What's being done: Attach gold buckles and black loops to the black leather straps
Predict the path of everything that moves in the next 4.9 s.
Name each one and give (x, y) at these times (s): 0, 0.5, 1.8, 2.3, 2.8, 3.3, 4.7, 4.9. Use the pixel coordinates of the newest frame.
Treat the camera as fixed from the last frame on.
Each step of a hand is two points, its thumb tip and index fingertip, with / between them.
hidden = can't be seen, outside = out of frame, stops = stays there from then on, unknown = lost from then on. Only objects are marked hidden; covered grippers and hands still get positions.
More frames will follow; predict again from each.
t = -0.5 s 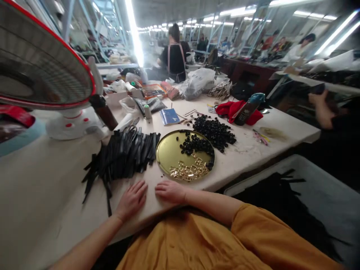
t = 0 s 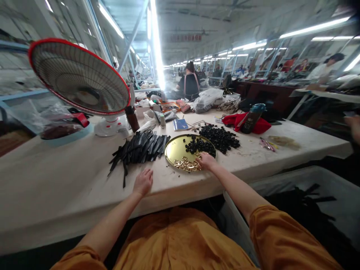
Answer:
black leather strap: hidden hidden (174, 155) (170, 165) (162, 167) (171, 171) stops
small black loop: hidden hidden hidden hidden (190, 142) (183, 157) (180, 166) (178, 168)
left hand: (152, 176)/(154, 172) (157, 174)/(158, 168) (181, 155)/(180, 156) (173, 168)/(175, 169) (168, 163)/(169, 166) (175, 162)/(175, 166) (171, 174)/(175, 175) (171, 174)/(175, 176)
right hand: (196, 159)/(199, 154) (190, 165)/(193, 157) (190, 159)/(189, 156) (181, 166)/(183, 167) (191, 143)/(190, 143) (184, 155)/(183, 153) (181, 165)/(181, 164) (179, 167)/(179, 167)

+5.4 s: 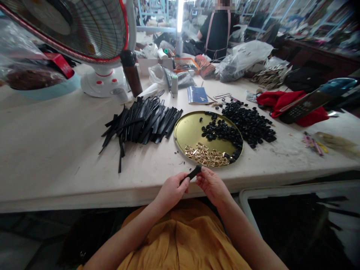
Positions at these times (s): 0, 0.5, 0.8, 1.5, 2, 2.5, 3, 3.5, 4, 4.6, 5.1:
black leather strap: (190, 176) (193, 174) (186, 166) (179, 173) (178, 168) (176, 168) (169, 172) (172, 168) (173, 182) (175, 170) (175, 171)
gold buckle: hidden hidden hidden (202, 152) (199, 153) (188, 158) (184, 168) (182, 169) (183, 169) (184, 175) (185, 175)
left hand: (189, 179)/(192, 183) (192, 176)/(189, 163) (187, 168)/(189, 174) (186, 168)/(187, 174) (191, 162)/(188, 164) (186, 158)/(185, 162) (181, 162)/(178, 168) (180, 165)/(177, 173) (181, 166)/(179, 175) (183, 168)/(180, 176) (183, 171)/(182, 178)
right hand: (203, 168)/(199, 169) (195, 172)/(196, 178) (201, 160)/(199, 161) (203, 154)/(203, 150) (198, 152)/(202, 153) (188, 162)/(187, 158) (185, 170)/(186, 171) (182, 170)/(185, 178) (183, 174)/(186, 180) (183, 177)/(186, 184) (184, 178)/(187, 171)

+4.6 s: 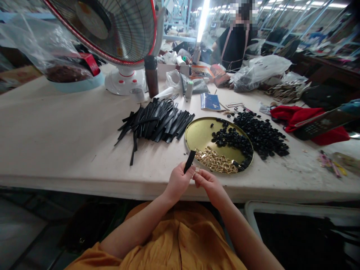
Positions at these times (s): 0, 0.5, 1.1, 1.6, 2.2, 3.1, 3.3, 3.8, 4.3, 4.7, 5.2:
black leather strap: (187, 167) (186, 169) (189, 169) (193, 171) (198, 173) (199, 173) (198, 173) (197, 175) (198, 176) (197, 177) (196, 178)
gold buckle: (195, 173) (196, 173) (197, 174) (202, 171) (195, 176) (196, 175) (195, 177) (195, 180) stops
left hand: (195, 166)/(191, 173) (195, 169)/(193, 176) (195, 171)/(194, 177) (193, 175)/(193, 181) (199, 180)/(197, 183) (196, 176)/(195, 182) (196, 177)/(195, 181) (194, 178)/(193, 185) (197, 178)/(195, 186) (193, 178)/(192, 187) (196, 181)/(194, 186)
right hand: (194, 175)/(196, 182) (195, 176)/(197, 170) (194, 180)/(196, 183) (204, 173)/(205, 170) (199, 175)/(200, 178) (199, 174)/(200, 176) (199, 173)/(199, 177) (199, 177)/(198, 178) stops

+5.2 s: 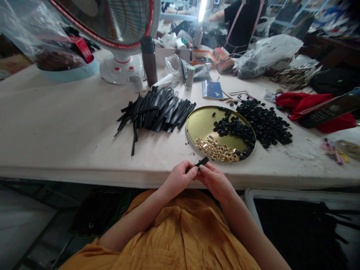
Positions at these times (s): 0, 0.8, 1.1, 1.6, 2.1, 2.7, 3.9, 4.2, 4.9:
black leather strap: (198, 165) (198, 164) (198, 164) (199, 164) (197, 165) (197, 165) (191, 151) (192, 152) (193, 154)
gold buckle: (198, 168) (195, 168) (194, 167) (195, 167) (194, 166) (196, 167) (191, 151) (194, 150) (194, 153)
left hand: (198, 168)/(195, 173) (194, 163)/(193, 173) (193, 163)/(192, 173) (194, 164)/(193, 173) (200, 171)/(196, 174) (198, 170)/(195, 174) (196, 153)/(196, 155) (198, 150)/(196, 153) (198, 153)/(196, 155)
right hand: (200, 167)/(198, 166) (195, 170)/(196, 166) (194, 170)/(196, 166) (196, 166)/(197, 166) (200, 166)/(198, 168) (201, 165)/(198, 166) (217, 146)/(214, 147) (237, 130)/(235, 127) (230, 127)/(228, 127)

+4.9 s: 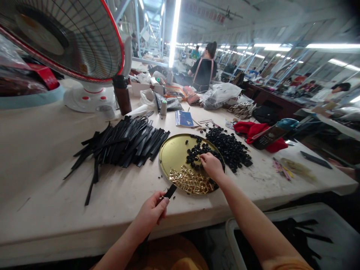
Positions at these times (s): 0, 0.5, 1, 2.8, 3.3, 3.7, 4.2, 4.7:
black leather strap: (164, 200) (165, 202) (161, 207) (164, 192) (163, 193) (162, 195) (161, 197) (157, 206)
gold buckle: (165, 197) (166, 200) (162, 206) (163, 192) (163, 194) (162, 195) (161, 196) (159, 203)
left hand: (169, 199)/(169, 199) (170, 202)/(170, 201) (167, 208)/(167, 207) (168, 190)/(167, 195) unknown
right hand: (201, 159)/(200, 158) (200, 168)/(196, 166) (203, 168)/(201, 168) (201, 137)/(199, 135) (195, 149)/(192, 147) (205, 144)/(204, 142) (204, 150)/(204, 150) (206, 154)/(205, 153)

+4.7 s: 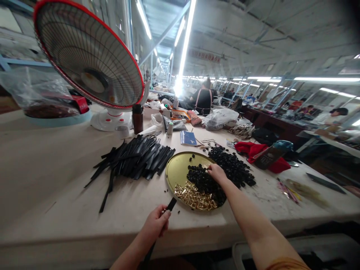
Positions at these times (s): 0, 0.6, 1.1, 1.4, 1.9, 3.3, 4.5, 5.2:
black leather strap: (165, 213) (173, 199) (172, 212) (172, 212) (173, 211) (174, 217) (171, 227) (168, 222)
gold buckle: (166, 211) (171, 200) (168, 212) (168, 213) hidden (169, 217) (181, 223) (174, 211)
small black loop: (207, 170) (182, 195) (178, 208) (177, 208) (176, 209) (176, 216) (172, 227) hidden
left hand: (173, 210)/(170, 213) (173, 201)/(175, 205) (170, 213)/(170, 221) (171, 214)/(169, 224) (171, 212)/(168, 223) (170, 219)/(169, 215) (167, 233)/(170, 231) (168, 222)/(170, 209)
right hand: (208, 170)/(208, 169) (184, 193)/(185, 194) (180, 208)/(181, 208) (180, 208)/(181, 207) (177, 208)/(178, 206) (181, 213)/(179, 217) (174, 224)/(176, 220) (171, 216)/(169, 215)

